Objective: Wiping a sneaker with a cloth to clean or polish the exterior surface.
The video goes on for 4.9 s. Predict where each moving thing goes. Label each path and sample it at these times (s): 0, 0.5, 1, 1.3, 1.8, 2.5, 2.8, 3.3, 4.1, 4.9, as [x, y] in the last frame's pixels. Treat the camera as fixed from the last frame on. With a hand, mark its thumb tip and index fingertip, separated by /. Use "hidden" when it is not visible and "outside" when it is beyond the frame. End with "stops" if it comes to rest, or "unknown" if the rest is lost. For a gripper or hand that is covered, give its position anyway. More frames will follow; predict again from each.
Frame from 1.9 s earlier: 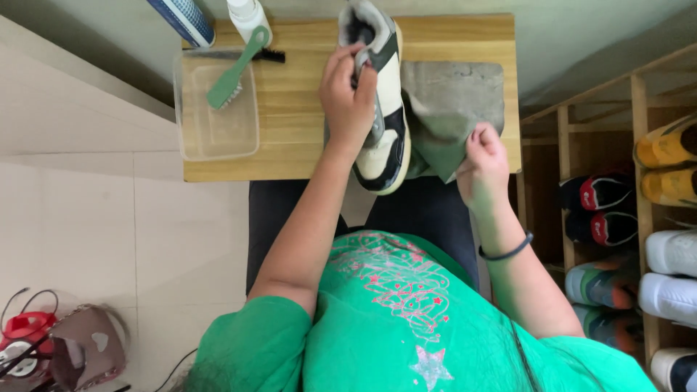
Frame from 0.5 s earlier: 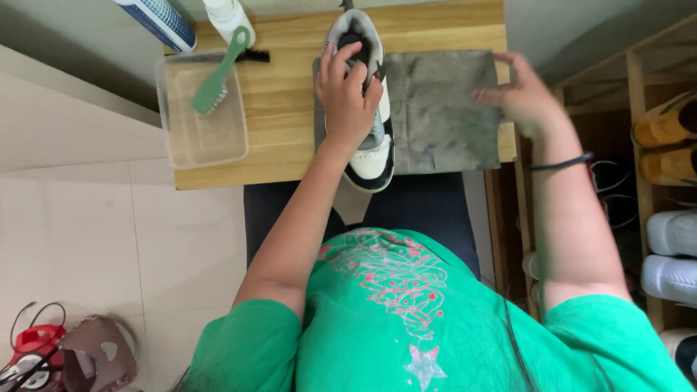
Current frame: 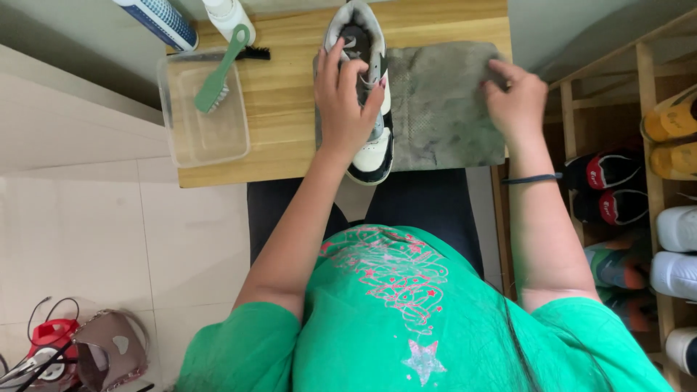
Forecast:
grey cleaning cloth: [436, 109] [433, 100] [419, 108] [420, 104] [417, 108] stops
left hand: [379, 80]/[366, 75] [379, 192]/[374, 150] [375, 174]/[362, 133] [373, 177]/[356, 131] [371, 179]/[359, 134] [372, 176]/[357, 132] [367, 165]/[353, 132] [373, 179]/[354, 133] [373, 180]/[356, 132] [371, 177]/[364, 134]
right hand: [487, 84]/[489, 61] [430, 118]/[436, 82] [401, 163]/[401, 137] [420, 158]/[429, 126] [399, 165]/[381, 139] [398, 179]/[377, 159] [384, 180]/[358, 169] [449, 140]/[442, 138] [398, 173]/[378, 153] [397, 172]/[383, 153]

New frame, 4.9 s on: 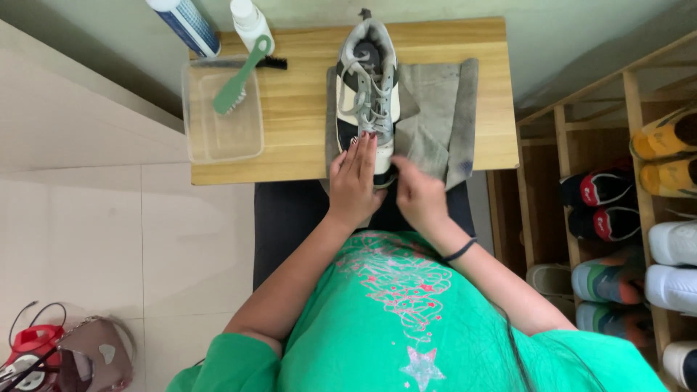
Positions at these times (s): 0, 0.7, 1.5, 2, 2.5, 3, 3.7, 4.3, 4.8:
black, white and grey sneaker: [367, 98] [374, 86] [368, 80] stops
grey cleaning cloth: [427, 120] [424, 115] [426, 116] [425, 111] [440, 107] [422, 114] stops
left hand: [377, 181]/[374, 137] [383, 156]/[376, 143] [373, 158]/[359, 144] [376, 158]/[364, 141] [374, 160]/[363, 143] [377, 159]/[367, 144] [379, 160]/[368, 143] [376, 159]/[364, 143] [374, 154]/[360, 139]
right hand: [402, 178]/[390, 158] [432, 125]/[433, 101] [468, 102]/[488, 71] [403, 154]/[392, 135] [405, 114]/[411, 74] [393, 177]/[380, 155] [393, 168]/[380, 146] [399, 154]/[389, 130] [457, 131]/[475, 100]

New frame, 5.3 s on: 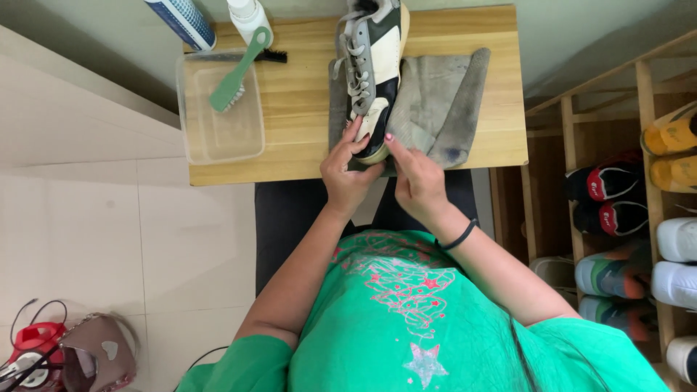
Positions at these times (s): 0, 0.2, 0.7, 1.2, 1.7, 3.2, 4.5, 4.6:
grey cleaning cloth: [429, 111] [429, 113] [420, 114] [431, 101] [411, 130] [449, 106] [433, 114] [434, 114]
left hand: [385, 154]/[371, 138] [384, 153]/[368, 137] [379, 158]/[365, 142] [365, 153]/[350, 137] [371, 156]/[354, 140] [379, 157]/[366, 141] [381, 151]/[368, 139] [384, 150]/[371, 138]
right hand: [400, 160]/[386, 139] [390, 185]/[380, 165] [434, 98]/[449, 54] [402, 145]/[402, 118] [408, 60]/[423, 16] [406, 110]/[410, 75] [397, 173]/[374, 153] [397, 174]/[374, 155]

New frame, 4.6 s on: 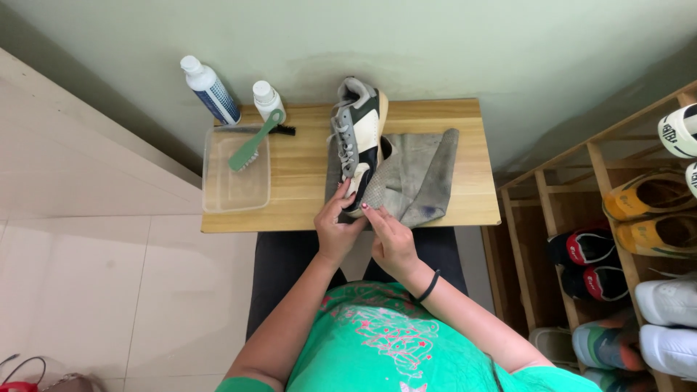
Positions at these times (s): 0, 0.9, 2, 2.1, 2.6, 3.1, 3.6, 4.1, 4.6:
black, white and grey sneaker: [359, 147] [356, 145] [359, 149] [364, 148] [373, 149] [372, 154] [370, 154] [398, 153] [378, 154]
grey cleaning cloth: [408, 176] [400, 176] [422, 175] [426, 179] [422, 178] [410, 186] [407, 189] [363, 184] [414, 200]
left hand: [369, 206]/[358, 195] [368, 205]/[355, 195] [368, 208]/[363, 201] [370, 210]/[367, 204] [376, 220]/[377, 208] [330, 174]/[326, 159] [331, 164]/[324, 147] [345, 158]/[340, 147] [340, 144]/[343, 144]
right hand: [380, 225]/[359, 207] [406, 174]/[405, 178] [479, 158]/[482, 138] [479, 147]/[492, 129] [471, 167]/[456, 151] [420, 136]/[417, 148] [396, 126]/[394, 109] [430, 140]/[428, 124] [417, 137]/[412, 105]

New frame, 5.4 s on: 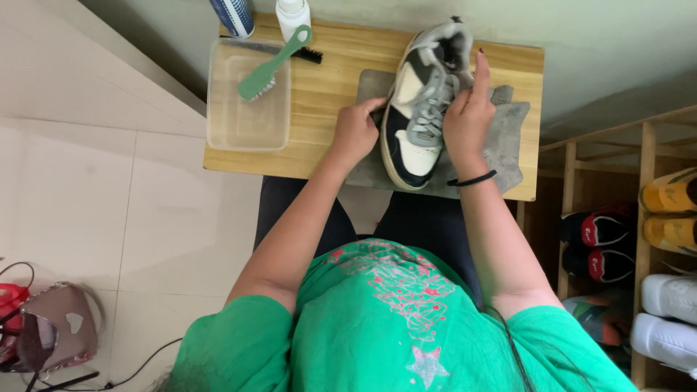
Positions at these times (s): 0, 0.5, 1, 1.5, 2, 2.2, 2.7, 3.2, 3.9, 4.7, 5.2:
black, white and grey sneaker: [425, 107] [439, 107] [429, 106] [421, 106] [430, 102] [435, 97] stops
left hand: [368, 115]/[388, 97] [387, 115]/[406, 91] [376, 117]/[393, 92] [377, 122]/[392, 99] [361, 115]/[381, 99] [366, 106]/[376, 82] [372, 122]/[400, 106] [379, 121]/[400, 100] [376, 123]/[383, 112] [364, 136]/[375, 109] [357, 143]/[375, 122]
right hand: [474, 92]/[483, 54] [482, 88]/[496, 63] [471, 64]/[473, 75] [435, 74]/[432, 68] [436, 70]/[446, 80] [440, 74]/[461, 65] [441, 81]/[460, 64] [425, 98]/[462, 63] [428, 93]/[463, 59] [430, 90]/[463, 61] [431, 88]/[462, 60]

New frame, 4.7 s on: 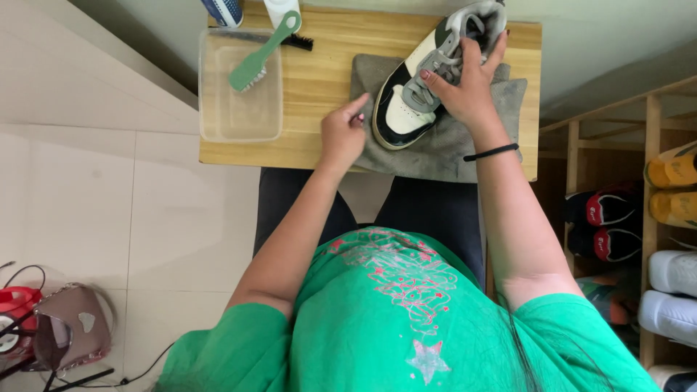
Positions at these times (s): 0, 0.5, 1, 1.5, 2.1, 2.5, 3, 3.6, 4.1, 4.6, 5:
grey cleaning cloth: [440, 144] [440, 145] [441, 144] [439, 143] [439, 144] [441, 145] [442, 145] [457, 126] stops
left hand: [359, 124]/[369, 96] [352, 132]/[369, 109] [354, 147]/[374, 119] [368, 148]/[342, 109] [366, 157]/[361, 124] [368, 137]/[359, 104] [364, 153]/[349, 113] [352, 138]/[379, 141] [376, 141]/[379, 136] [363, 137]/[366, 135] [362, 127]/[365, 123]
right hand: [424, 74]/[457, 41] [425, 71]/[456, 41] [425, 71]/[456, 39] [424, 69]/[453, 42] [424, 69]/[453, 40] [425, 69]/[453, 39] [432, 68]/[455, 40] [450, 158]/[458, 145] [389, 164]/[403, 160] [391, 159]/[397, 162] [389, 159]/[397, 158]

